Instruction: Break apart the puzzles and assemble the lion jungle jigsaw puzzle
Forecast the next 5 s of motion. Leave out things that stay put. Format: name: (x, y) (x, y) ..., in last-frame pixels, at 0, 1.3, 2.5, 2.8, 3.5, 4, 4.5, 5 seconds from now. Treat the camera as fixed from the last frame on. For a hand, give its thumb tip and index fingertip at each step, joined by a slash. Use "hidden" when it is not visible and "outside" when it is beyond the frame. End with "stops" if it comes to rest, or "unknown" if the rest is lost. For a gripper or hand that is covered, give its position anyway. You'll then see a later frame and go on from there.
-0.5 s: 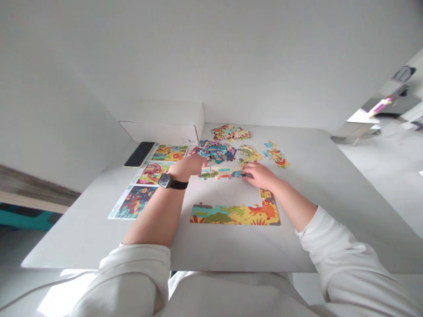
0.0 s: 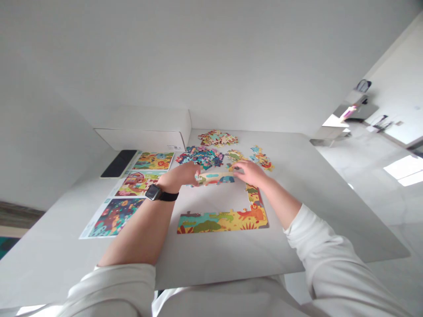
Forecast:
green tree puzzle piece: (233, 155) (223, 154) (215, 159) (216, 163) (220, 168) (183, 173) (179, 178) (179, 179)
left hand: (196, 184)/(199, 176) (206, 148)/(204, 147) (208, 160)/(208, 157) (209, 163)/(209, 161) (215, 164)/(213, 166) (179, 168)/(178, 168) (174, 179)/(173, 177) (172, 179)/(172, 178)
right hand: (235, 173)/(232, 169) (228, 161)/(225, 143) (224, 166)/(220, 147) (226, 162)/(221, 155) (225, 163)/(224, 163) (226, 172)/(222, 171) (225, 176)/(222, 176) (225, 177)/(222, 177)

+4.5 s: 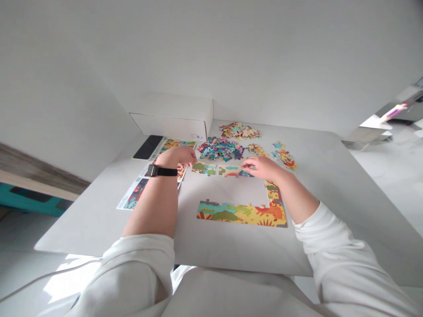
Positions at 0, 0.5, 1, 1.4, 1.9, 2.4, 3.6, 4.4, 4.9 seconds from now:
green tree puzzle piece: (199, 166) (199, 167) (234, 164) (241, 162) (242, 163) (243, 163) (253, 171) (251, 173) (217, 168)
teal and green puzzle piece: (211, 170) (211, 170) (211, 170) (211, 170) (211, 169) (215, 170) (214, 187) stops
left hand: (194, 166)/(193, 165) (193, 166)/(193, 165) (231, 158)/(231, 159) (214, 169)/(218, 161) (207, 175)/(212, 164) (217, 166)/(219, 164) (213, 183)/(210, 180) (216, 172)/(214, 174) (220, 168)/(214, 162)
right hand: (244, 170)/(240, 169) (244, 170)/(240, 170) (239, 166)/(236, 161) (241, 163)/(245, 164) (242, 164)/(245, 165) (243, 163)/(246, 164) (254, 170)/(255, 170) (253, 168)/(250, 168) (247, 175)/(243, 167)

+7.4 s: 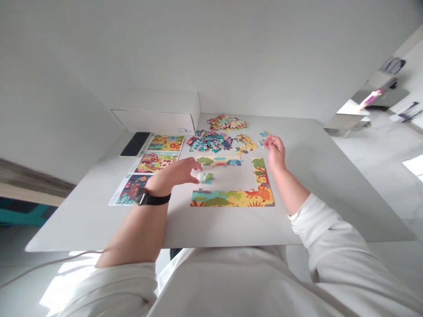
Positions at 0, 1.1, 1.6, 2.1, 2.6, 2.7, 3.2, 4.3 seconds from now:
teal and green puzzle piece: (206, 178) (242, 160) (256, 150) (250, 156) (248, 159) stops
left hand: (198, 181)/(202, 172) (240, 151)/(240, 149) (234, 165)/(237, 159) (235, 165)/(237, 160) (237, 165)/(239, 161) (237, 165)/(239, 161) (236, 165)/(244, 164) (233, 165)/(242, 163)
right hand: (269, 140)/(265, 137) (246, 156)/(246, 151) (259, 148)/(261, 146) (254, 155)/(253, 151) (252, 157)/(250, 154) (251, 157)/(250, 154) (251, 158)/(250, 155) (253, 162)/(249, 160)

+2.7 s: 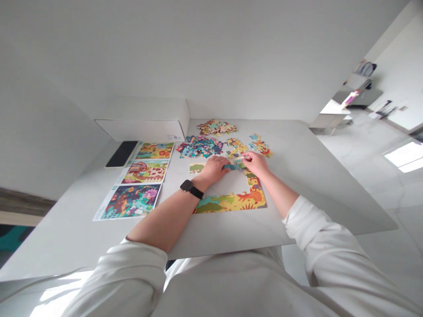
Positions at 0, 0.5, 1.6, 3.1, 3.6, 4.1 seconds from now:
left hand: (229, 169)/(231, 165) (227, 169)/(235, 167) (225, 169)/(234, 167) (226, 169)/(234, 167) (203, 147)/(207, 144) (196, 144)/(201, 140)
right hand: (242, 160)/(241, 157) (242, 161)/(241, 159) (244, 165)/(241, 163) (243, 167)/(240, 163) (242, 167)/(240, 164) (246, 150)/(243, 148)

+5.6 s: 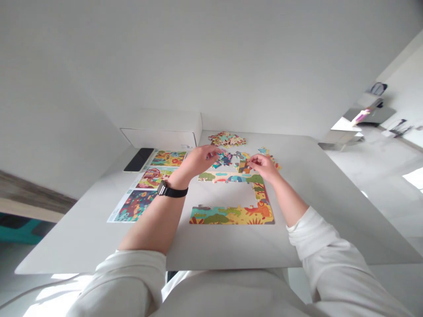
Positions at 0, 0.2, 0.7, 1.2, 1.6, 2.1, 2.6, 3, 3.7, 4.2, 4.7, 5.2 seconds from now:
orange and brown puzzle piece: (243, 166) (242, 171) (222, 180) (219, 178) (216, 179) (204, 178) (204, 186) (204, 186) (203, 186) (202, 186) (202, 186) (206, 186)
left hand: (217, 156)/(221, 154) (225, 163)/(227, 161) (218, 180)/(214, 182) (216, 179)/(212, 181) (212, 176)/(208, 180) (199, 171)/(198, 172) (200, 182)/(198, 180) (199, 184)/(197, 181) (200, 184)/(198, 181) (199, 186)/(202, 179) (200, 186)/(205, 182) (200, 185)/(206, 180)
right hand: (246, 163)/(249, 162) (246, 167)/(247, 167) (228, 179)/(228, 174) (228, 186)/(221, 171) (226, 184)/(218, 174) (210, 181)/(205, 174) (208, 191)/(206, 183) (208, 191)/(205, 185) (208, 192)/(204, 187) (209, 191)/(205, 187) (207, 196)/(203, 189) (209, 196)/(203, 191)

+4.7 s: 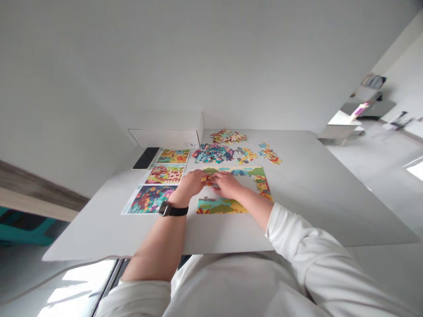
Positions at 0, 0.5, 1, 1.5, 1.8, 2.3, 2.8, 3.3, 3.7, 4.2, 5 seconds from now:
yellow and teal puzzle piece: hidden hidden hidden hidden hidden hidden (245, 148) (245, 157) (232, 173) (226, 173) (216, 172)
left hand: (205, 181)/(209, 177) (205, 180)/(209, 176) (209, 167)/(212, 164) (216, 168)/(216, 167) (218, 168)/(218, 168) (218, 167)/(218, 166) (215, 166)/(215, 165) (215, 163)/(215, 163) (224, 170)/(222, 168) (224, 174)/(219, 175) (213, 173)/(210, 176)
right hand: (212, 190)/(207, 183) (213, 190)/(208, 185) (251, 157)/(248, 152) (244, 155)/(245, 149) (248, 157)/(246, 149) (238, 156)/(241, 151) (243, 148)/(243, 145) (241, 153)/(243, 150) (234, 173)/(235, 165) (232, 173)/(232, 175) (225, 183)/(222, 170)

